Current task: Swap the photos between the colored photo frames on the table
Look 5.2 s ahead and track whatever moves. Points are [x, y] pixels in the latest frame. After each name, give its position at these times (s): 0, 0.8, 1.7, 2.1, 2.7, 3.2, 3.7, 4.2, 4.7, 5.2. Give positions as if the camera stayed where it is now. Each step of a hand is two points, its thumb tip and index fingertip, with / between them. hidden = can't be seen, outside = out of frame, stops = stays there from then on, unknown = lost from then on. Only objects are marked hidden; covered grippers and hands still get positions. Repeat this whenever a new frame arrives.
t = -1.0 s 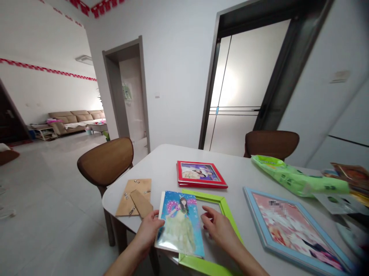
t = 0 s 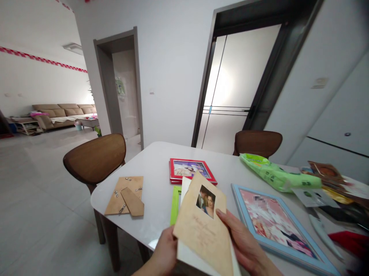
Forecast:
photo of woman in pale gown with beige insert: [205, 226] [197, 220] [197, 223] [196, 221] [196, 221] hidden hidden hidden hidden hidden
brown backing board with stand: [126, 195] [126, 195] [126, 195] [126, 196] [169, 206] [196, 217] [193, 213] [193, 213] [187, 205] [187, 205]
left hand: [190, 234]/[197, 241] [186, 253]/[185, 228] [154, 236]/[159, 217] [109, 220]/[115, 211] [155, 235]/[158, 220] [183, 246]/[189, 241] [187, 259]/[187, 244] [190, 261]/[187, 243] [186, 257]/[184, 244] [184, 257]/[182, 244]
right hand: [215, 210]/[205, 206] [206, 206]/[199, 200] [207, 212]/[207, 214] [143, 216]/[144, 203] [185, 228]/[181, 214] [212, 242]/[209, 229] [209, 236]/[206, 224] [208, 211]/[202, 208] [211, 221]/[206, 212] [199, 248]/[190, 243]

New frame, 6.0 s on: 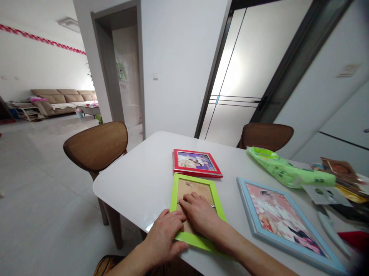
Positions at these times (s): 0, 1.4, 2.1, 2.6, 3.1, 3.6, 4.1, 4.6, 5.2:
lime green photo frame: [195, 209] [248, 202] [282, 217] [279, 214] stops
red photo frame: [195, 162] [195, 162] [195, 162] [197, 164] [197, 185] [193, 214] stops
brown backing board with stand: hidden hidden hidden hidden [201, 185] [193, 213] [192, 213] stops
left hand: [187, 248]/[185, 235] [272, 243]/[241, 200] [245, 215]/[240, 197] [194, 175]/[196, 174] [176, 184]/[181, 180] [171, 218]/[171, 201] [169, 217]/[168, 205] [168, 214]/[170, 197] [168, 213]/[169, 196]
right hand: [186, 206]/[182, 205] [252, 207]/[237, 200] [308, 215]/[306, 212] [215, 195]/[212, 189] [214, 185]/[210, 177] [210, 209]/[206, 201] [210, 209]/[208, 203] [203, 200]/[200, 197] [186, 188]/[185, 187]

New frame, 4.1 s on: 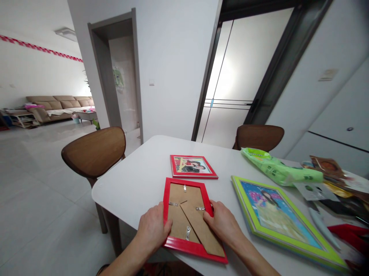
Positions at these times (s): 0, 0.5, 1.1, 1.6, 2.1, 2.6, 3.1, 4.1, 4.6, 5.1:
red photo frame: [191, 217] [190, 216] [189, 215] [190, 216] [190, 215] [194, 237] [193, 217] [195, 214] stops
purple wedding photo with beige insert: hidden hidden hidden hidden hidden hidden [192, 214] [165, 197] [167, 205] [164, 203]
brown backing board with stand: [190, 215] [187, 214] [187, 214] [187, 214] [189, 213] [181, 205] [137, 200] [131, 201] stops
left hand: [168, 219]/[167, 208] [167, 217]/[168, 199] [167, 215]/[168, 199] [168, 215]/[169, 199] [169, 216]/[168, 200] [166, 198]/[169, 200] [127, 196]/[127, 195] [150, 202]/[145, 185] [146, 220]/[149, 205] [164, 226]/[174, 203]
right hand: [207, 210]/[205, 205] [201, 201]/[198, 198] [184, 190]/[183, 190] [192, 217]/[182, 210] [189, 220]/[187, 207] [188, 203]/[186, 193] [210, 206]/[210, 194] [210, 199]/[211, 189] [213, 202]/[212, 194] [172, 195]/[168, 189]

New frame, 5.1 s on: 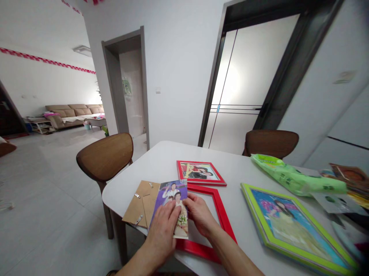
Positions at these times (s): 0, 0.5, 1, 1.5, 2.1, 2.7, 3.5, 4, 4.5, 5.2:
purple wedding photo with beige insert: [172, 207] [197, 205] [204, 215] [204, 215] [201, 216] [204, 214] hidden hidden hidden hidden
brown backing board with stand: [142, 203] [142, 203] [142, 203] [142, 203] [142, 203] [162, 204] [202, 215] stops
left hand: [172, 230]/[182, 207] [181, 203]/[177, 192] [191, 241]/[191, 218] [194, 245]/[198, 230] [157, 242]/[167, 213] [155, 230]/[157, 215] [202, 259]/[198, 237] [200, 257]/[196, 239] [195, 254]/[191, 238] [193, 257]/[190, 241]
right hand: [179, 199]/[175, 193] [208, 201]/[204, 193] [215, 206]/[207, 194] [215, 202]/[209, 197] [199, 204]/[200, 195] [178, 228]/[170, 207] [221, 222]/[215, 215] [218, 211]/[214, 213] [209, 233]/[201, 228] [191, 210]/[186, 205]

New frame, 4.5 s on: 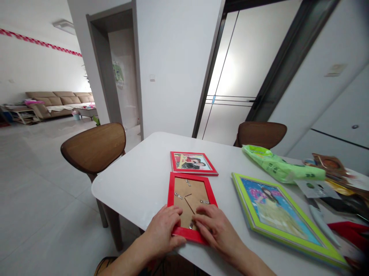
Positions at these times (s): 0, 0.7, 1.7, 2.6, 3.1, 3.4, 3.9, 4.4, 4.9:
red photo frame: [193, 205] [193, 205] [193, 217] [255, 190] [290, 207] [279, 206] stops
purple wedding photo with beige insert: hidden hidden hidden [251, 187] [287, 204] [278, 204] stops
brown backing board with stand: [192, 203] [192, 203] [193, 214] hidden hidden hidden hidden hidden hidden
red photo frame: [193, 163] [193, 163] [193, 163] [193, 163] [193, 163] [195, 161] [193, 201] [195, 223] [192, 216]
photo of couple in red dress and dark suit: [192, 162] [192, 162] [192, 162] [192, 162] [192, 162] [195, 161] [192, 200] [195, 221] [191, 212]
left hand: [186, 243]/[182, 228] [183, 246]/[181, 231] [184, 256]/[181, 233] [247, 198]/[224, 172] [264, 227]/[262, 208] [200, 184]/[195, 170] [189, 245]/[184, 218] [182, 262]/[189, 225] [174, 236]/[179, 223]
right hand: [200, 222]/[192, 218] [183, 201]/[178, 197] [188, 177]/[190, 183] [266, 191]/[253, 183] [307, 204]/[304, 205] [272, 213]/[264, 203] [220, 207]/[217, 196] [226, 187]/[221, 181] [238, 184]/[229, 180]

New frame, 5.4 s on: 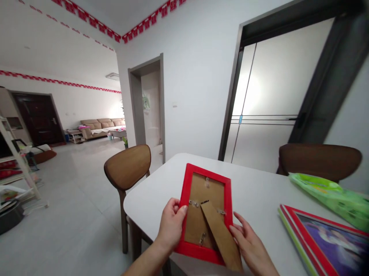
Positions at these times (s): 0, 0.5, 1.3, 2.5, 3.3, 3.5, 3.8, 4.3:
red photo frame: [206, 215] [223, 249] [223, 250] [224, 250] [223, 246] [226, 251] [226, 251] [232, 248]
brown backing board with stand: [206, 213] [221, 246] [221, 247] [221, 247] [221, 243] [220, 235] [185, 215] [167, 217]
left hand: [186, 206]/[186, 208] [194, 233]/[191, 235] [199, 239]/[194, 221] [198, 239]/[193, 220] [200, 235]/[196, 219] [203, 226]/[202, 221] [173, 205]/[173, 210] [167, 213]/[165, 199]
right hand: [231, 221]/[232, 212] [247, 248]/[242, 236] [235, 235]/[230, 229] [215, 220]/[213, 218] [230, 250]/[222, 233] [229, 240]/[221, 225] [237, 226]/[236, 218] [252, 238]/[247, 222]

